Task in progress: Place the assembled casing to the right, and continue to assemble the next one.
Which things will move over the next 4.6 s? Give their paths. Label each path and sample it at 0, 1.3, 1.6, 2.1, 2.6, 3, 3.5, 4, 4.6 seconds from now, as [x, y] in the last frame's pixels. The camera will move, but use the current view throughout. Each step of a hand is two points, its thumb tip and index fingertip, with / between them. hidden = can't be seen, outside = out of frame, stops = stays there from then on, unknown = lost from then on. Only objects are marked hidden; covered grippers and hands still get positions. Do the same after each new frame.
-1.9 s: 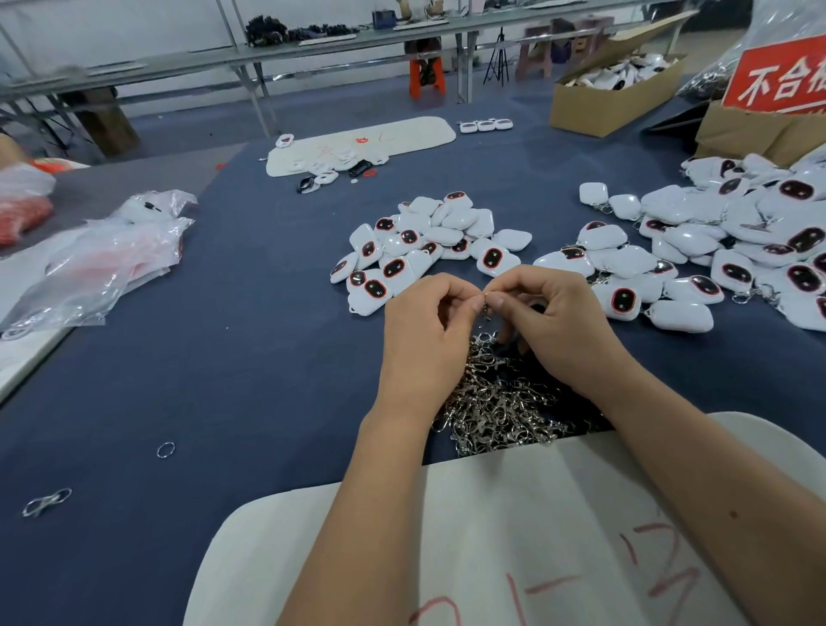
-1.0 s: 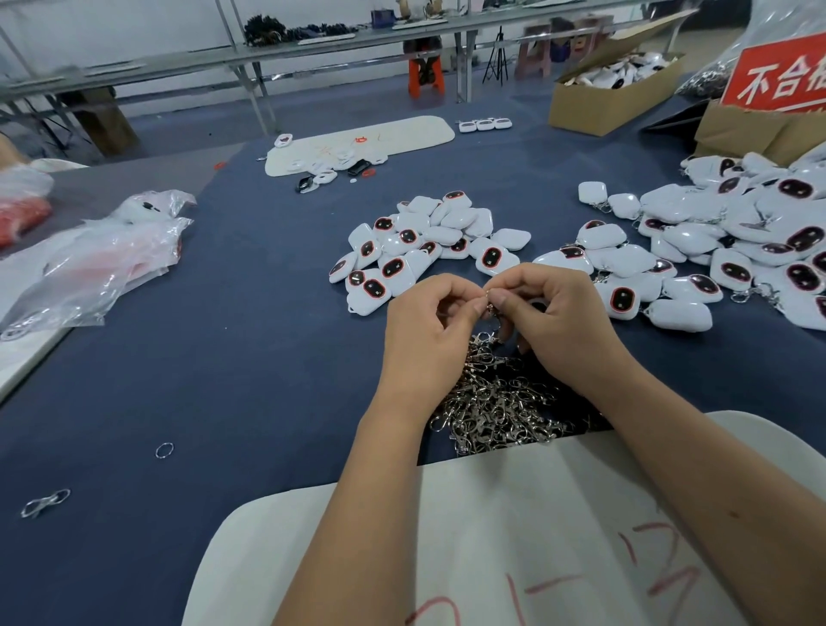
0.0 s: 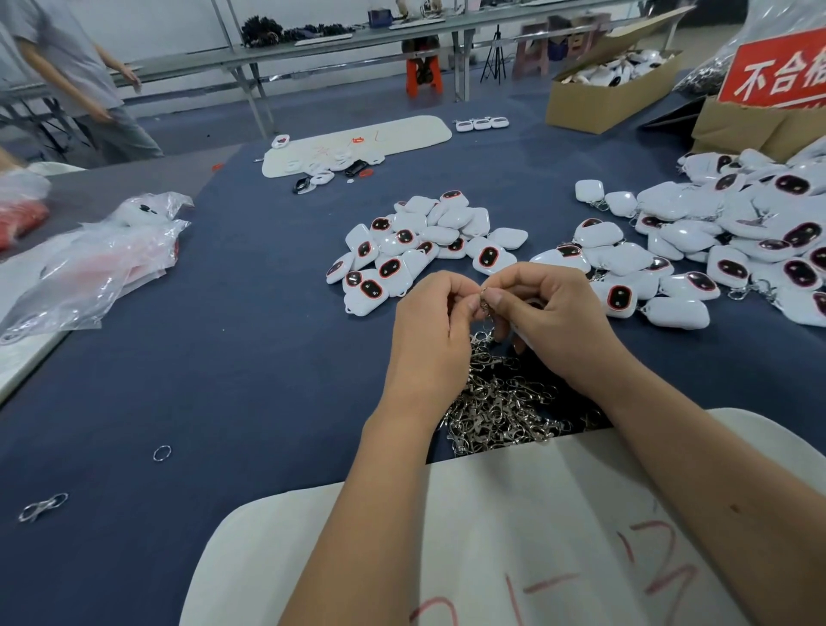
white remote casing with red-black button panel: [530, 320] [530, 329] [531, 328] [527, 314] [525, 312] [530, 281] [519, 283] [520, 287] [525, 291]
metal keyring buckle: [485, 307] [481, 308] [482, 307] [478, 293] [478, 300] [482, 318] [491, 328] [494, 331] [498, 331]
left hand: [467, 295]/[481, 301] [468, 296]/[479, 294] [472, 296]/[481, 299] [461, 287]/[472, 291] [463, 296]/[473, 297] [464, 305]/[480, 315] [469, 315]/[482, 328] [471, 317]/[485, 331] [476, 316]/[488, 331]
right hand: [487, 294]/[480, 302] [489, 292]/[481, 302] [488, 294]/[482, 302] [475, 300]/[471, 300] [478, 303]/[475, 308] [523, 287]/[521, 249] [506, 275]/[513, 261] [501, 272]/[512, 270] [506, 270]/[532, 283]

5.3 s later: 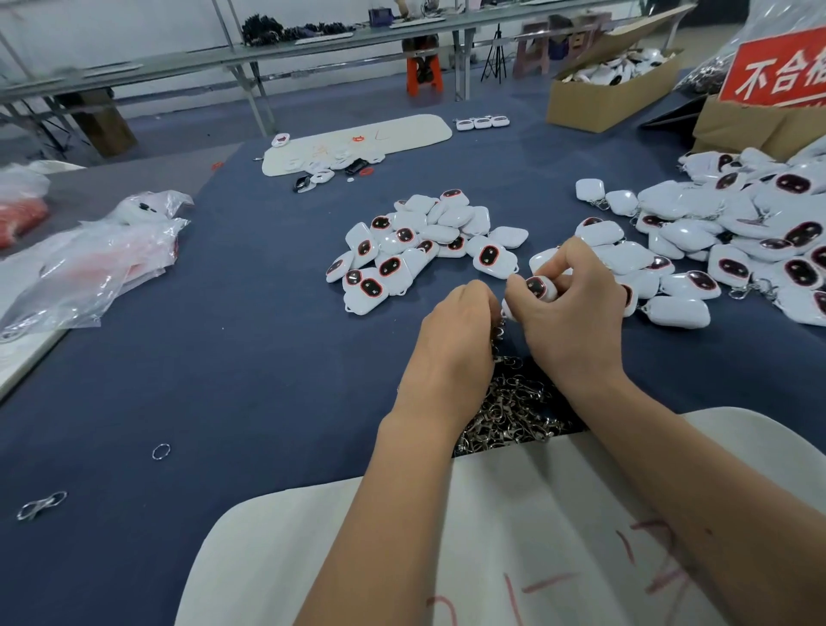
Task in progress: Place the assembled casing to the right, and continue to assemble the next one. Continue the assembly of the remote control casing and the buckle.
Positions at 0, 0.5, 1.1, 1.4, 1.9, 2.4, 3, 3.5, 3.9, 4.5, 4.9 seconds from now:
white remote casing with red-black button panel: [532, 293] [533, 295] [549, 275] [513, 330] [516, 323] [507, 335] [520, 316] [513, 331] stops
metal keyring buckle: [499, 328] [500, 339] [514, 354] [478, 298] [486, 290] [468, 294] [469, 302] [478, 308] stops
left hand: [467, 329]/[489, 324] [484, 315]/[500, 317] [525, 346]/[516, 347] [482, 303]/[473, 299] [470, 298]/[469, 292] [468, 300]/[459, 294] [458, 296]/[463, 294] [469, 296]/[475, 296] [468, 294]/[473, 298] [470, 293]/[482, 295] [461, 290]/[478, 298]
right hand: [521, 279]/[546, 286] [526, 280]/[546, 289] [575, 278]/[567, 265] [489, 276]/[485, 307] [505, 269]/[509, 304] [483, 290]/[475, 298] [469, 310]/[465, 298] [483, 288]/[472, 291] [481, 290]/[472, 291] [486, 289]/[480, 297] [482, 289]/[475, 292]

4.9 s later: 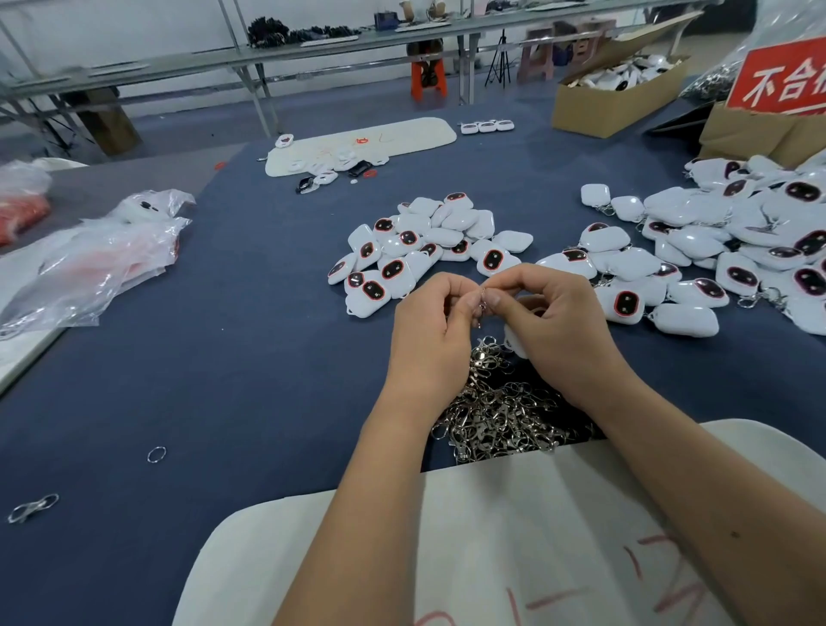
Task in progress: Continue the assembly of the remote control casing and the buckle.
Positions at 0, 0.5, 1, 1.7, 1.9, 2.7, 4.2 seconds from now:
white remote casing with red-black button panel: [518, 337] [515, 333] [528, 326] [524, 294] [524, 295] [531, 293] [526, 288]
metal keyring buckle: [480, 310] [484, 304] [493, 313] [501, 328] [502, 329] [503, 329] [503, 320]
left hand: [466, 295]/[482, 303] [469, 285]/[481, 296] [470, 301]/[487, 315] [477, 314]/[491, 327] [478, 314]/[492, 327] [468, 328]/[487, 330] [497, 311]/[495, 304]
right hand: [487, 294]/[479, 297] [495, 288]/[487, 297] [545, 264]/[545, 279] [524, 272]/[518, 280] [523, 270]/[515, 281] [526, 275]/[532, 281] [529, 264]/[528, 277]

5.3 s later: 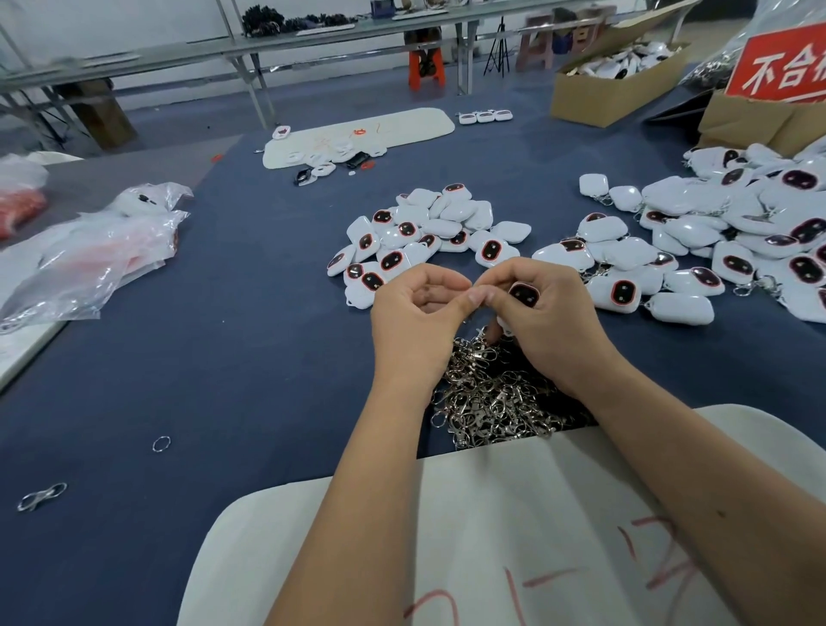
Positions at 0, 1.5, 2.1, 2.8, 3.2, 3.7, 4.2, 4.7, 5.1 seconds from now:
white remote casing with red-black button panel: [520, 301] [525, 296] [531, 293] [532, 293] [531, 292] [535, 290] [526, 289] [530, 266] [523, 270]
metal keyring buckle: [478, 296] [481, 291] [492, 297] [484, 297] [479, 296] [486, 293] [482, 289] [491, 302] [496, 310]
left hand: [481, 293]/[467, 291] [466, 283]/[469, 295] [482, 287]/[484, 300] [468, 283]/[476, 292] [458, 281]/[469, 291] [466, 279]/[478, 291] [461, 279]/[472, 293] [468, 291]/[482, 308] [478, 296]/[486, 313]
right hand: [479, 289]/[476, 294] [486, 284]/[480, 291] [491, 285]/[488, 295] [489, 287]/[485, 294] [493, 282]/[488, 290] [495, 276]/[491, 285] [490, 279]/[488, 287] [524, 263]/[517, 249] [514, 255]/[510, 254]

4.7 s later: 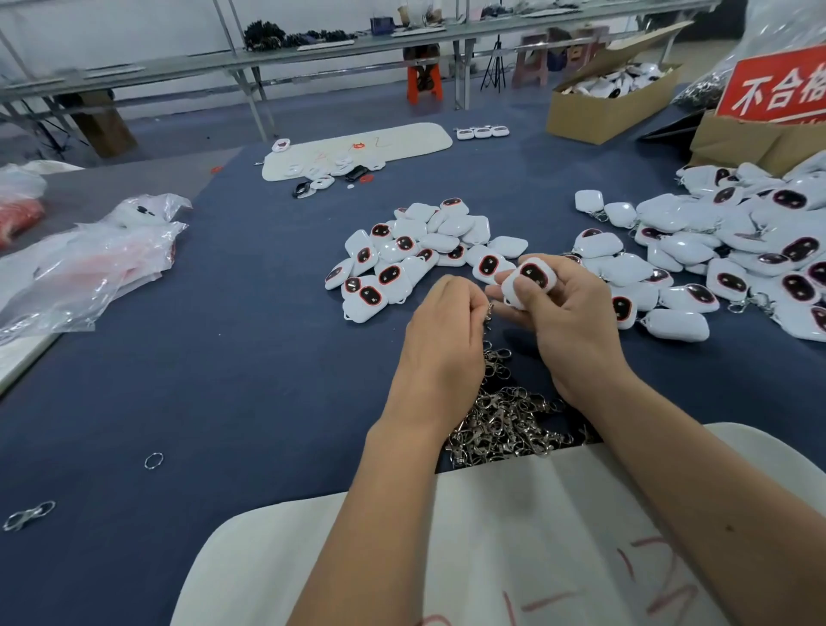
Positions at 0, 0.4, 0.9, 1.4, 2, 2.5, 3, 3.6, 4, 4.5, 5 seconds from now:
white remote casing with red-black button panel: [528, 281] [520, 286] [520, 290] [521, 291] [524, 293] [521, 296] [523, 294] [513, 285] [509, 280] [508, 276] [503, 283]
metal keyring buckle: [489, 318] [494, 326] [496, 330] [493, 334] [490, 320] [490, 320] [492, 317] [477, 309] [479, 306] [473, 307] [476, 316]
left hand: [466, 307]/[480, 324] [476, 311]/[484, 328] [477, 316]/[486, 331] [469, 317]/[481, 332] [477, 324]/[491, 307] [475, 309]/[492, 308] [479, 308]/[490, 302] [474, 307]/[480, 303] [476, 302]/[478, 298] [472, 300]/[471, 290] [463, 310]/[477, 310]
right hand: [521, 278]/[515, 265] [512, 271]/[508, 270] [511, 278]/[508, 276] [509, 286]/[513, 284] [514, 277]/[521, 282] [510, 277]/[518, 285] [506, 261]/[525, 283] [493, 287]/[493, 272] [493, 279]/[489, 272] [501, 270]/[488, 265] [484, 283]/[486, 279]

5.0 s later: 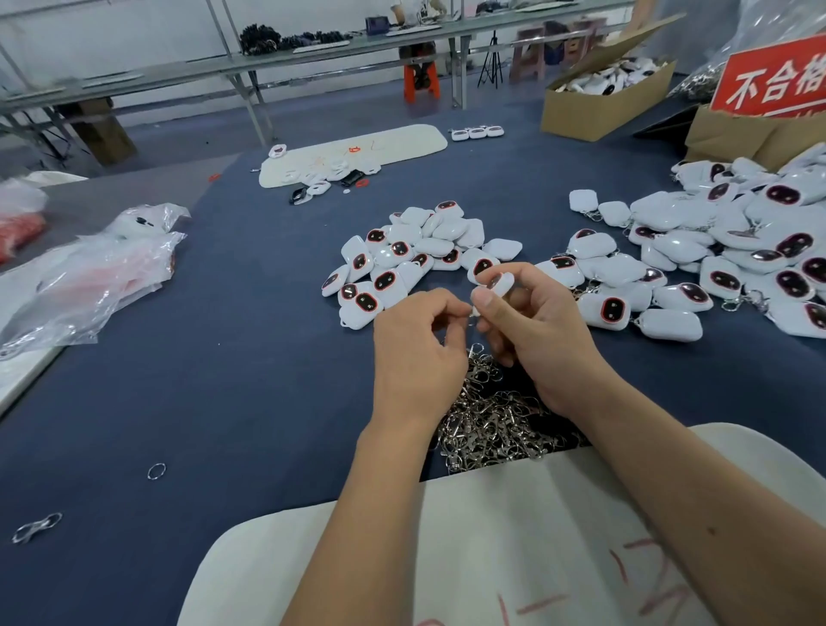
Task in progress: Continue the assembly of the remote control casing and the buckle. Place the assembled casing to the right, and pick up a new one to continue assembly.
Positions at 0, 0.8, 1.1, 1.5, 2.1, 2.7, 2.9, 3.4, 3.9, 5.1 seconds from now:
white remote casing with red-black button panel: [496, 288] [500, 284] [540, 277] [639, 293] stops
metal keyring buckle: [470, 321] [465, 316] [496, 315] hidden hidden hidden hidden hidden hidden hidden
white remote casing with red-black button panel: [481, 266] [481, 266] [481, 266] [490, 270] [487, 307] [504, 309] [529, 306] [505, 322] [511, 319] [531, 307]
metal keyring buckle: hidden hidden hidden hidden hidden [483, 346] [464, 342] [456, 307] [457, 305] [484, 307]
left hand: [457, 316]/[471, 316] [459, 310]/[464, 304] [474, 314]/[485, 309] [501, 318]/[507, 292] [457, 334]/[480, 314] [482, 340]/[472, 344] [470, 317]/[464, 330] [446, 280]/[453, 299] [440, 289]/[448, 305] [479, 309]/[481, 319]
right hand: [477, 289]/[479, 284] [492, 278]/[484, 275] [506, 271]/[515, 269] [551, 284]/[589, 240] [479, 326]/[468, 282] [484, 293]/[510, 318] [513, 304]/[515, 292] [459, 327]/[457, 306] [465, 314]/[462, 316] [487, 306]/[490, 294]

